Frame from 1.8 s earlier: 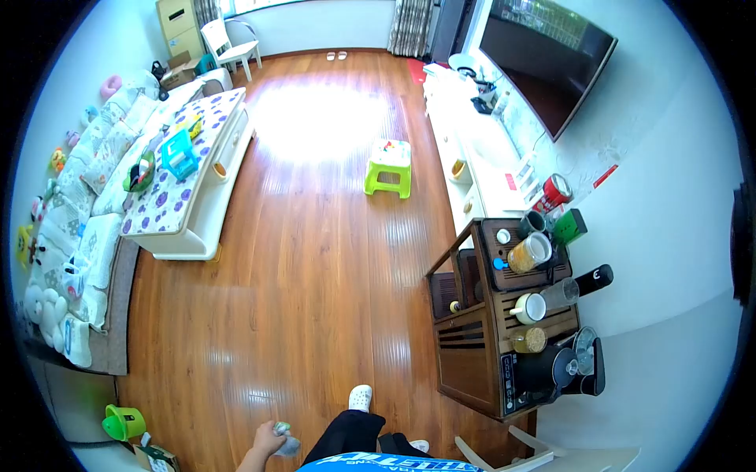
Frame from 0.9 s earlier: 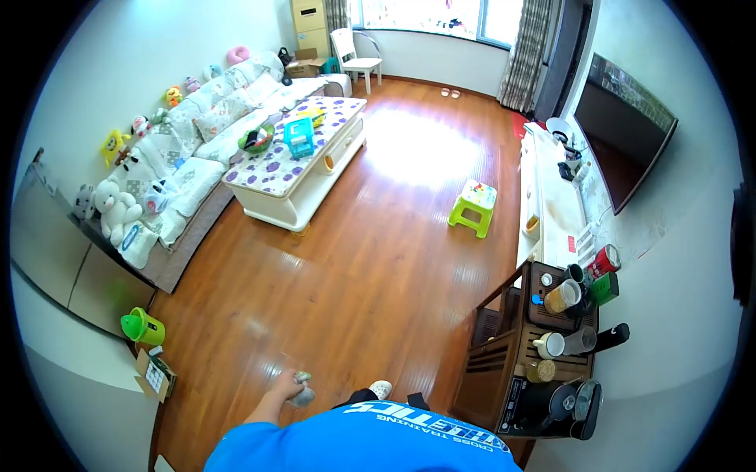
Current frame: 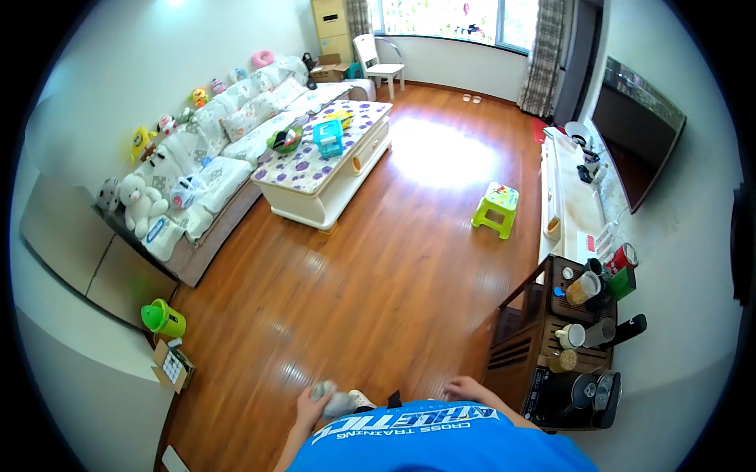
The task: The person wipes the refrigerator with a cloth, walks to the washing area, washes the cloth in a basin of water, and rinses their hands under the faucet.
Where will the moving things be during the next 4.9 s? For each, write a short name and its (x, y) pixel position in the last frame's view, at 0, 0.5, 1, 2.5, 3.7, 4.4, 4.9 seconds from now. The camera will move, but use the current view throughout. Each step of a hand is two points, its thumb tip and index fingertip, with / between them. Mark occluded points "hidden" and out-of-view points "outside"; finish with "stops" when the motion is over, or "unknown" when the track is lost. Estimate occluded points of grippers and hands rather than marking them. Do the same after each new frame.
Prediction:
grey-white cleaning cloth: (332, 400) (301, 363) (263, 364) (192, 327) (127, 325) (117, 283) (94, 265)
left hand: (330, 397)/(324, 389) (282, 353)/(284, 350) (270, 375)/(261, 356) (200, 329)/(191, 326) (122, 334)/(125, 335) (112, 286)/(115, 286) (85, 307)/(86, 308)
right hand: (445, 387)/(444, 391) (311, 349)/(305, 356) (259, 335)/(258, 343) (184, 322)/(187, 331) (123, 322)/(124, 323) (115, 283)/(116, 281) (92, 256)/(94, 261)

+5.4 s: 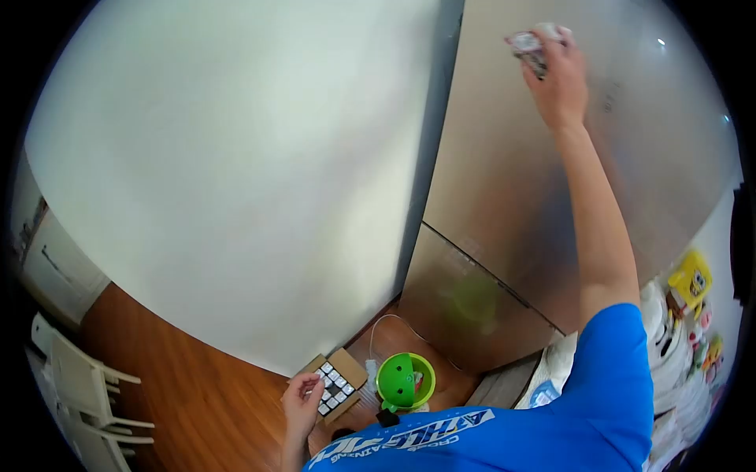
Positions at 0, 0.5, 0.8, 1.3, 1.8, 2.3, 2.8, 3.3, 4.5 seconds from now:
grey-white cleaning cloth: (534, 46) (448, 183) (463, 68) (435, 214) (427, 184) (477, 232) (569, 221) (554, 251) (590, 303)
left hand: (324, 385)/(320, 378) (311, 393)/(305, 390) (296, 426)/(291, 427) (290, 456)/(291, 459) outside (317, 471)/outside (296, 429)/(294, 431) (302, 453)/(300, 454) (294, 434)/(290, 435)
right hand: (530, 58)/(535, 33) (445, 207)/(440, 198) (459, 82)/(449, 74) (431, 234)/(426, 225) (421, 205)/(417, 197) (475, 252)/(467, 247) (560, 241)/(559, 218) (552, 271)/(547, 251) (579, 304)/(591, 298)

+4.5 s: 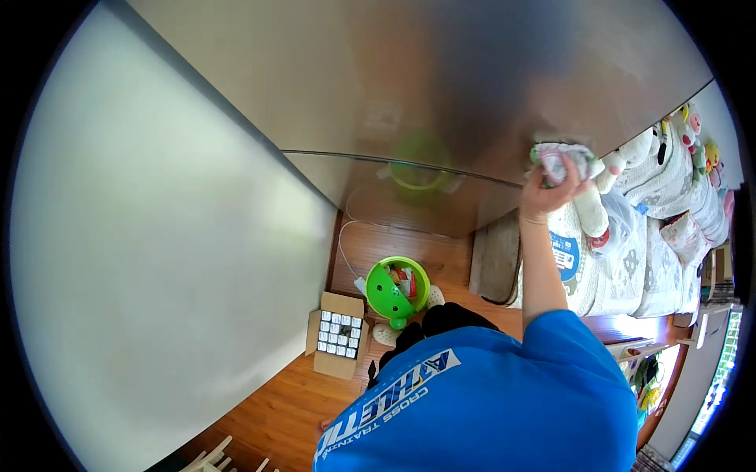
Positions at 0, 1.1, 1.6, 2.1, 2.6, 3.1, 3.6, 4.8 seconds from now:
grey-white cleaning cloth: (563, 162) (277, 171) (341, 172) (502, 201) (474, 263) (436, 293) (369, 442) outside
left hand: (334, 417)/(332, 418) (371, 451)/(371, 453) (357, 442)/(358, 443) (365, 421)/(363, 423) (382, 416)/(379, 418) (420, 453)/(420, 454) (483, 465)/(485, 464) outside
right hand: (545, 165)/(563, 156) (282, 156)/(285, 155) (353, 160)/(347, 155) (517, 187)/(504, 184) (481, 243)/(469, 248) (427, 287)/(425, 287) (362, 444)/(354, 435) outside

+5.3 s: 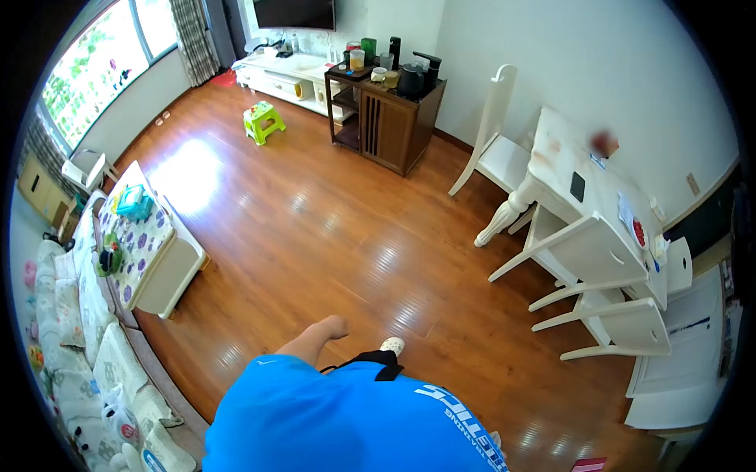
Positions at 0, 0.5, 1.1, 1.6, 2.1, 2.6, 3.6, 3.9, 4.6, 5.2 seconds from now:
grey-white cleaning cloth: (496, 439) (521, 372) (537, 350) (532, 349) (510, 351) (509, 355) (595, 365) (602, 404) outside (602, 455)
left hand: (350, 334)/(342, 332) (354, 311)/(347, 309) (365, 364)/(357, 362) (362, 342)/(356, 344) (355, 306)/(350, 306) (370, 301)/(363, 298) (459, 312)/(454, 309) (463, 317)/(460, 312) (535, 327)/(534, 321) (541, 330)/(539, 326)
right hand: (506, 431)/(498, 425) (544, 369)/(534, 367) (550, 348)/(539, 347) (548, 347)/(538, 343) (523, 352)/(511, 348) (522, 358)/(523, 351) (602, 369)/(600, 364) (608, 409)/(606, 407) outside (606, 465)/(602, 457)

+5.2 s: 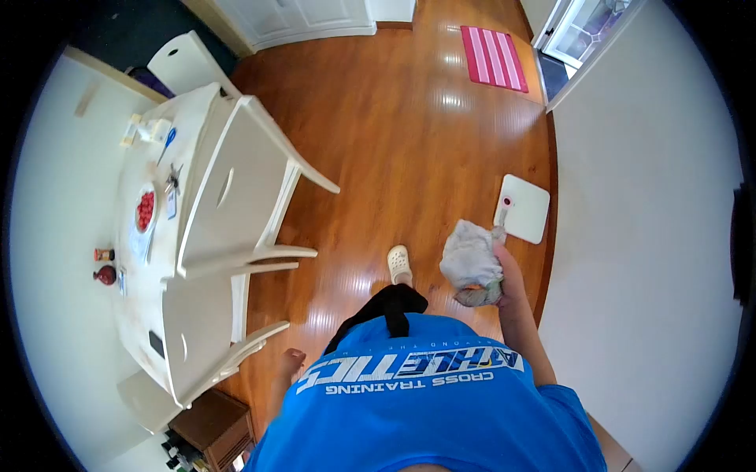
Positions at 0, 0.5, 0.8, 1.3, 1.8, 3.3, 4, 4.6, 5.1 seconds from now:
grey-white cleaning cloth: (472, 261) (547, 194) (561, 102) (533, 46) (527, 12) (603, 14) (649, 63) (675, 92) (691, 112)
left hand: (305, 354)/(302, 354) (358, 162)/(352, 161) (384, 151)/(378, 154) (393, 55)/(391, 58) (433, 21)/(430, 23) (604, 1)/(605, 5) (655, 48)/(654, 51) (680, 81)/(679, 83) (695, 102)/(694, 104)
right hand: (499, 242)/(477, 239) (573, 160)/(560, 159) (579, 75)/(572, 75) (538, 15)/(535, 19) outside (616, 6)/(616, 10) (662, 54)/(662, 58) (688, 92)/(686, 93) (702, 112)/(701, 113)

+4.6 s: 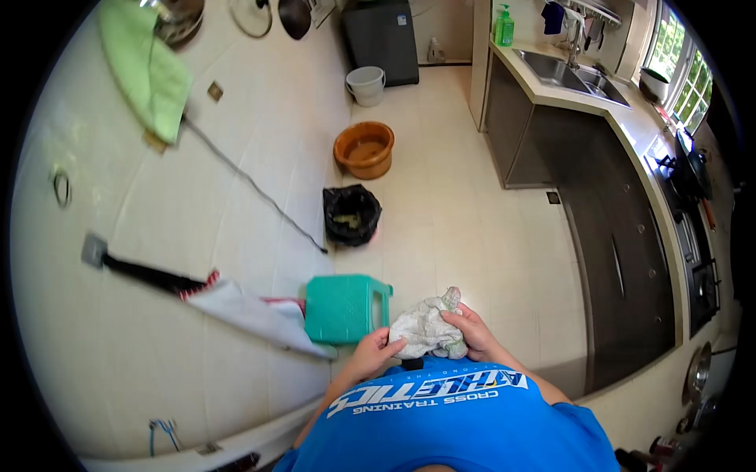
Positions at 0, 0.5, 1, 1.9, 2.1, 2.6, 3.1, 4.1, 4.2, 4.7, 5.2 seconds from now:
grey-white cleaning cloth: (429, 328) (417, 239) (444, 157) (426, 68) (428, 65) (439, 46) (470, 44) (548, 40) stops
left hand: (405, 341)/(407, 335) (392, 189)/(392, 187) (409, 80)/(410, 81) (399, 21)/(399, 20) (409, 12)/(412, 14) (427, 1)/(428, 2) outside outside/(505, 0) outside/(507, 1) (530, 4)/(532, 6) (542, 18)/(544, 23)
right hand: (446, 313)/(438, 305) (419, 159)/(414, 160) (433, 77)/(431, 79) (414, 5)/(414, 6) (412, 4)/(412, 5) (445, 0)/(443, 2) outside/(471, 0) (533, 9)/(534, 11) (537, 13)/(538, 14) (539, 13)/(540, 14) (553, 32)/(556, 38)

